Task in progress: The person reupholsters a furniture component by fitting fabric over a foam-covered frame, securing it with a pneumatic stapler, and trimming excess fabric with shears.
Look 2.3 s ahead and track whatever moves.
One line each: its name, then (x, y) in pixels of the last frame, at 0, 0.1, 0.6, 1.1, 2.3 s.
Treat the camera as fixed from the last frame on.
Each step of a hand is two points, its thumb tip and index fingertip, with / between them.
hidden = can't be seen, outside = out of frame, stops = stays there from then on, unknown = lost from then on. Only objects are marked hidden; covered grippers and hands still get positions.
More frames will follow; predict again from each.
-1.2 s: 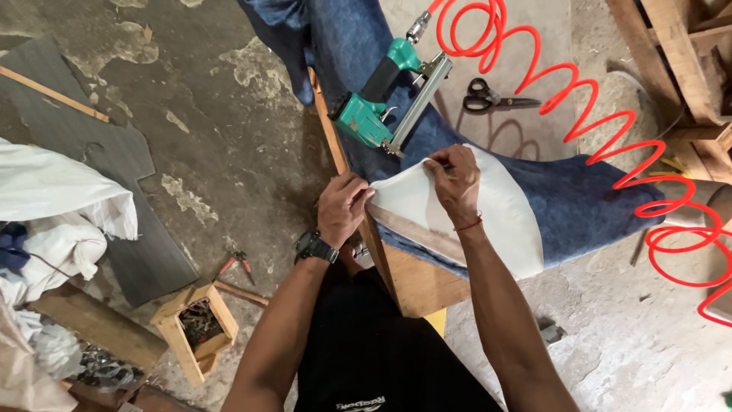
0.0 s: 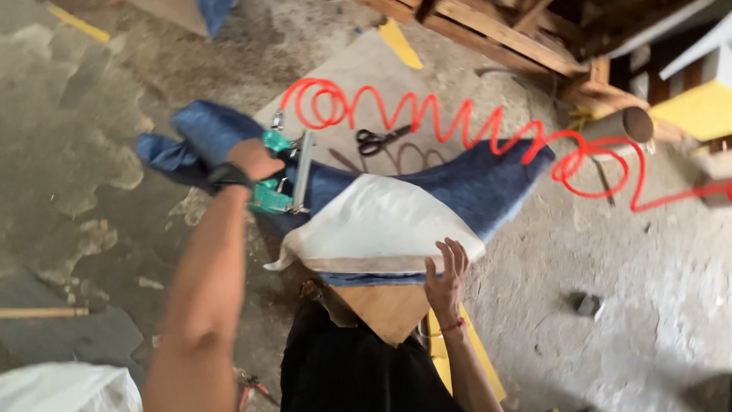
green pneumatic stapler with red hose: (280, 175) (289, 169) (494, 324) (477, 345) (404, 326)
left hand: (282, 163)/(266, 156) (293, 161)/(275, 147) (523, 330)/(514, 330) (497, 363)/(468, 341) (420, 322)/(407, 334)
right hand: (429, 257)/(438, 242) (456, 264)/(467, 250) (545, 352)/(546, 322) (512, 376)/(520, 355) (403, 294)/(383, 247)

